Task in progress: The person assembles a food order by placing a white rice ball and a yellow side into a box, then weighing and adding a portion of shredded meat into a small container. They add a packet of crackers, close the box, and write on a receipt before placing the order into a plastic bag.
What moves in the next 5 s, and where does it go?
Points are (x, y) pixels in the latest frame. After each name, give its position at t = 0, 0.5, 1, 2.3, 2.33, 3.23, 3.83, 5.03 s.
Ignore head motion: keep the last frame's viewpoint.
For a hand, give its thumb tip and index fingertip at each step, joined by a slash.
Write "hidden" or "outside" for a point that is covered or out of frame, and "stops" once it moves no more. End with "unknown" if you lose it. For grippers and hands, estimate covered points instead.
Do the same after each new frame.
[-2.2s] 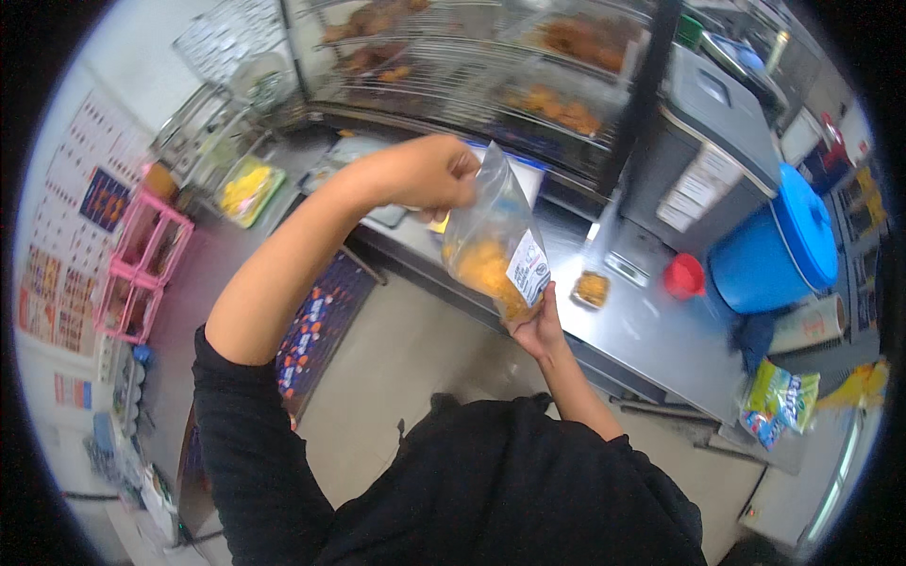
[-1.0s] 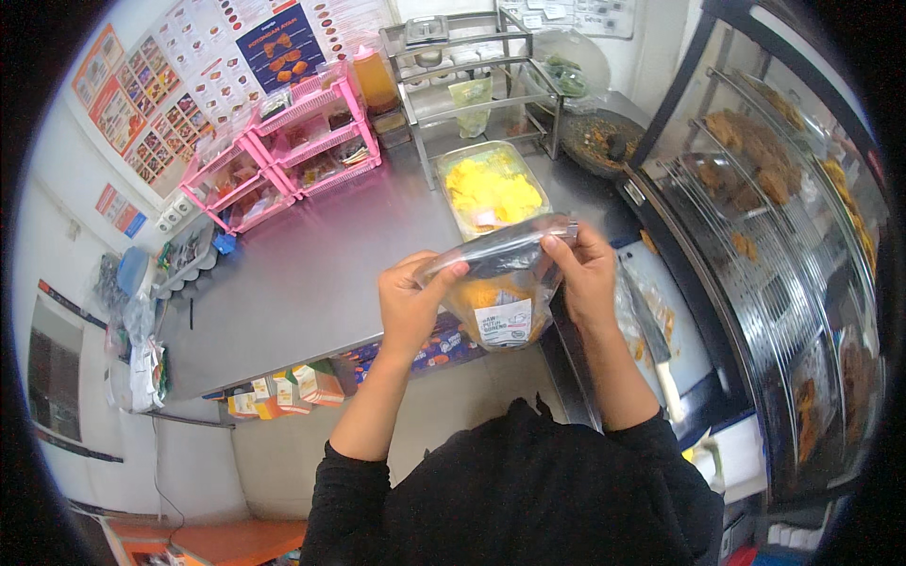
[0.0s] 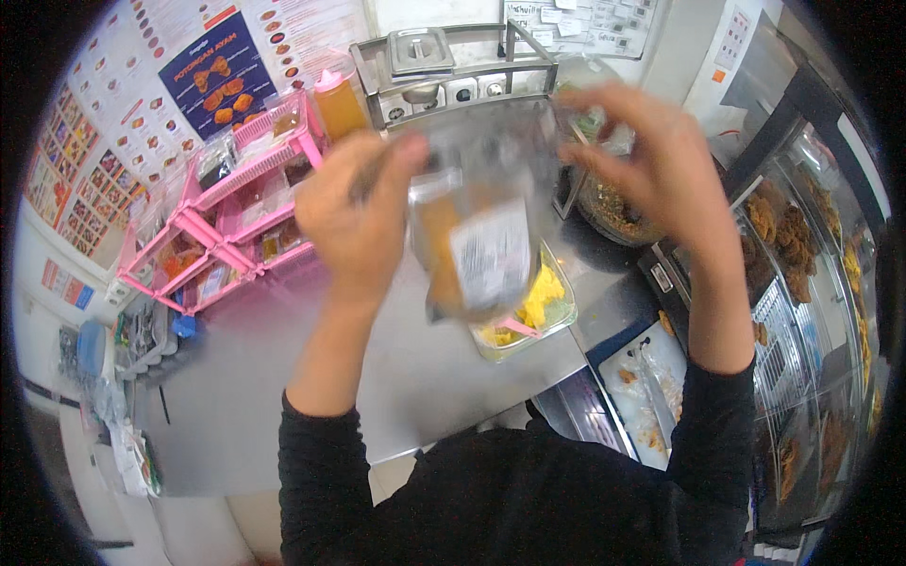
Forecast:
clear labelled zip bag of orange crumbs: (478, 219) (471, 149) (498, 165) stops
small clear tub of shredded meat: outside outside outside outside (699, 565) (693, 565) outside (687, 529)
left hand: (428, 166)/(416, 161) (387, 221)/(344, 177) (502, 413)/(504, 384) (685, 558)/(685, 549) (685, 559)/(685, 549) (684, 556)/(683, 550) (689, 532)/(700, 528) (667, 516)/(686, 519)
right hand: (579, 147)/(582, 122) (491, 112)/(487, 105) (524, 386)/(507, 388) outside/(704, 554) outside/(704, 554) outside/(699, 552) outside/(708, 553) (671, 538)/(698, 513)

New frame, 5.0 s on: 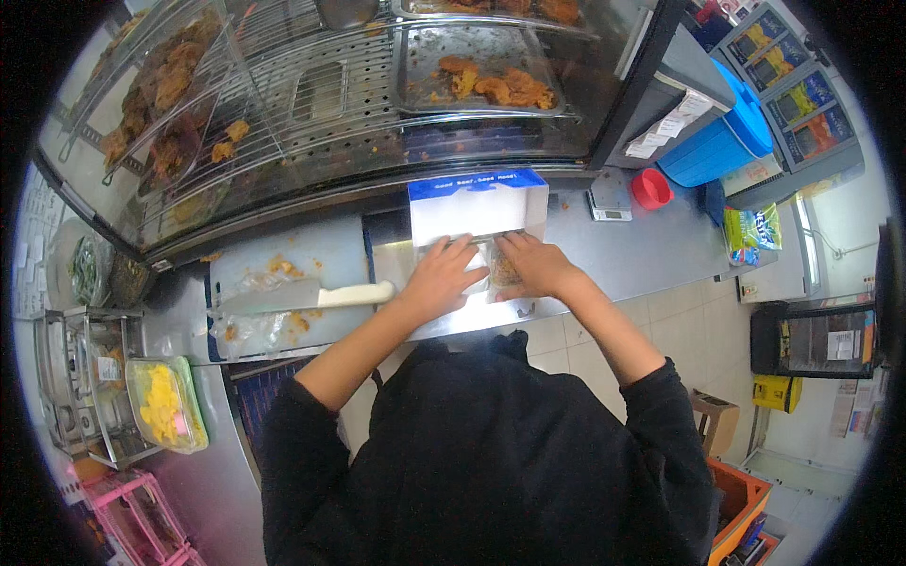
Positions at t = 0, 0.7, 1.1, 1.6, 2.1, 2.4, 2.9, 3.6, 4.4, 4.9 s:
small clear tub of shredded meat: (507, 270) (506, 271) (503, 270) (503, 272) (509, 269) (511, 263) (511, 263) (511, 263) (503, 267) (383, 387)
blue and white cardboard meal box: (478, 258) (477, 260) (475, 263) (474, 262) (474, 262) (474, 264) (469, 261) (480, 257) (474, 262) (353, 401)
white paper receipt: hidden hidden hidden hidden hidden hidden hidden hidden (557, 285) (450, 389)
wrapped white rice ball: (467, 269) (466, 270) (466, 274) (466, 275) (461, 277) (457, 281) (454, 271) (459, 268) (456, 270) (348, 412)
left hand: (463, 297)/(485, 271) (463, 296)/(487, 265) (481, 310)/(470, 250) (476, 303)/(469, 251) (463, 322)/(460, 298) (454, 327)/(459, 314) (429, 300)/(414, 288) (431, 280)/(400, 271) (424, 300)/(419, 285) (345, 453)/(336, 440)
right hand: (512, 293)/(499, 240) (524, 274)/(506, 242) (512, 307)/(502, 245) (504, 307)/(500, 250) (504, 304)/(492, 268) (476, 295)/(449, 263) (472, 258)/(447, 240) unknown

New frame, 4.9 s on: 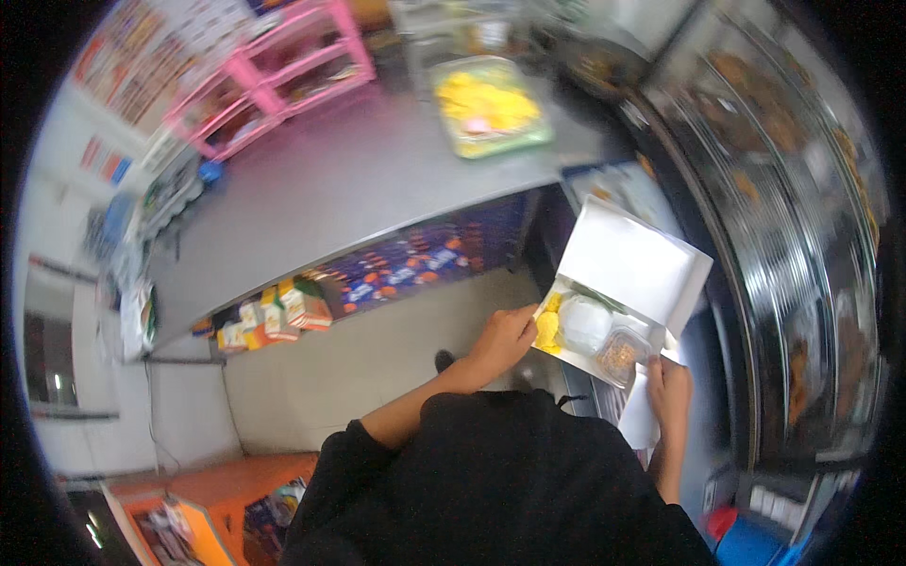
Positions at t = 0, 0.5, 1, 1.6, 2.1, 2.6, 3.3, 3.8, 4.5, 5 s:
small clear tub of shredded meat: (621, 355) (324, 228) (277, 195) stops
blue and white cardboard meal box: (602, 330) (303, 232) (262, 199) stops
white paper receipt: (641, 413) (364, 232) (301, 130) (292, 213) stops
small zip packet of brown sauce: hidden hidden hidden hidden hidden (321, 6) (324, 3) outside (330, 140) (289, 176)
wrapped white rice ball: (583, 324) (300, 240) (256, 208) stops
left hand: (530, 323)/(535, 310) (278, 267)/(280, 264) (268, 229)/(254, 223) (281, 227)/(273, 222) (289, 281)/(268, 279) (288, 278)/(264, 279) (301, 277)/(273, 281) (291, 258)/(264, 265) (318, 122)/(320, 122) (280, 149)/(280, 155)
right hand: (650, 356)/(652, 371) (345, 211)/(359, 212) (313, 161)/(307, 154) (304, 251)/(295, 237) (334, 243)/(330, 234) (338, 242)/(332, 236) outside outside outside outside

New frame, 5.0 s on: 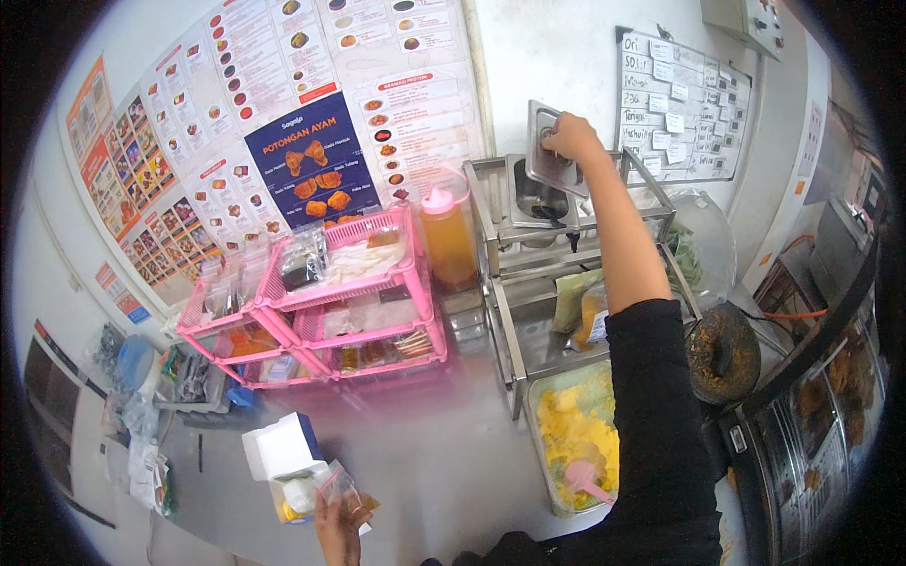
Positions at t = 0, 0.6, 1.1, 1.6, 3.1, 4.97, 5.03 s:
small zip packet of brown sauce: (348, 497) (350, 454) (318, 542) (247, 503) (334, 503) hidden hidden
rectangular steel pan lid: (555, 147) (525, 198) (525, 198) hidden hidden hidden hidden
black pen: (200, 453) (200, 453) (200, 453) (200, 453) (200, 453) (379, 523) (381, 521)
left hand: (342, 494)/(337, 477) (311, 468)/(340, 445) outside/(279, 545) (223, 514)/(226, 502) (311, 508)/(310, 503) outside/(365, 537) outside/(365, 539)
right hand: (546, 143)/(558, 138) (406, 380)/(393, 357) outside/(290, 564) (235, 512)/(236, 504) (329, 500)/(331, 496) (374, 520)/(377, 519) (371, 522)/(375, 521)

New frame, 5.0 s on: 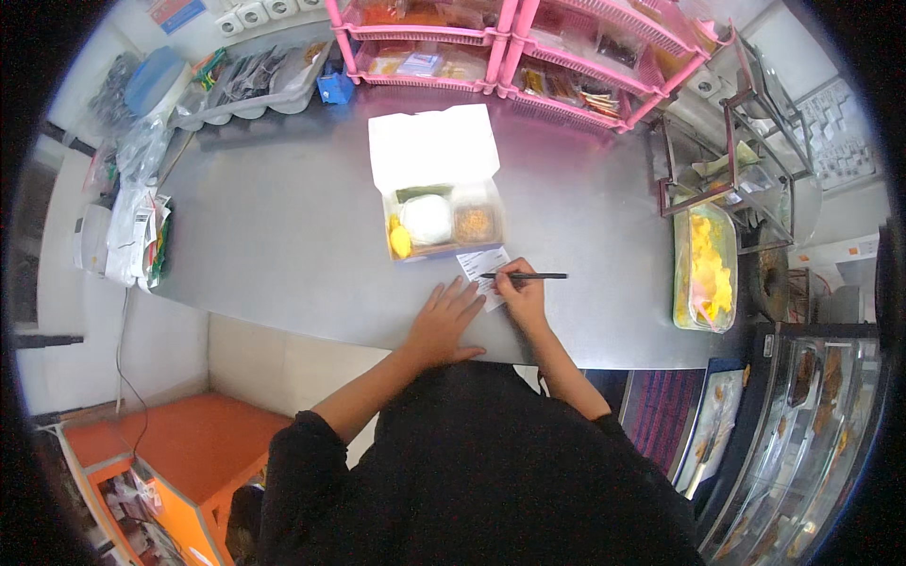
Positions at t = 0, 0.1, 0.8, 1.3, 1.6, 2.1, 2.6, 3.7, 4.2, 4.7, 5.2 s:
black pen: (525, 276) (520, 276) (523, 285) (520, 288) (519, 285) (530, 281) (516, 291) (526, 292) (528, 294) (530, 292) (525, 300)

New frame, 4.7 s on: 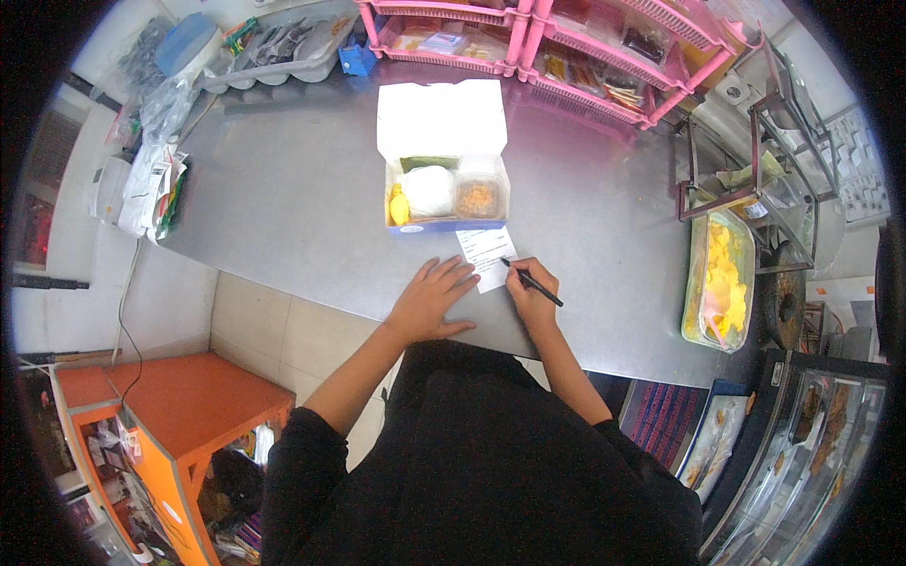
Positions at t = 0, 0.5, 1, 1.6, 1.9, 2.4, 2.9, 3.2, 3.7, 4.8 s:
white paper receipt: (488, 256) (489, 257) (488, 256) (488, 257) (487, 256) (351, 286) (124, 208) (151, 200) (154, 191) (154, 191)
black pen: (532, 282) (525, 289) (525, 287) (541, 283) (518, 287) (386, 261) (149, 182) (177, 170) (231, 152) (263, 146)
left hand: (471, 325)/(477, 277) (471, 325)/(477, 277) (471, 324)/(477, 278) (470, 325)/(477, 283) (470, 323)/(473, 283) (360, 292)/(375, 291) (137, 223)/(144, 225) (150, 219)/(153, 227) (117, 231)/(109, 233) (373, 129)/(345, 105)
right hand: (512, 271)/(515, 268) (504, 276)/(507, 274) (504, 275)/(509, 272) (516, 272)/(518, 272) (500, 278)/(500, 270) (365, 283)/(380, 261) (141, 184)/(145, 176) (176, 170)/(181, 161) (253, 153)/(249, 146) (517, 106)/(543, 86)

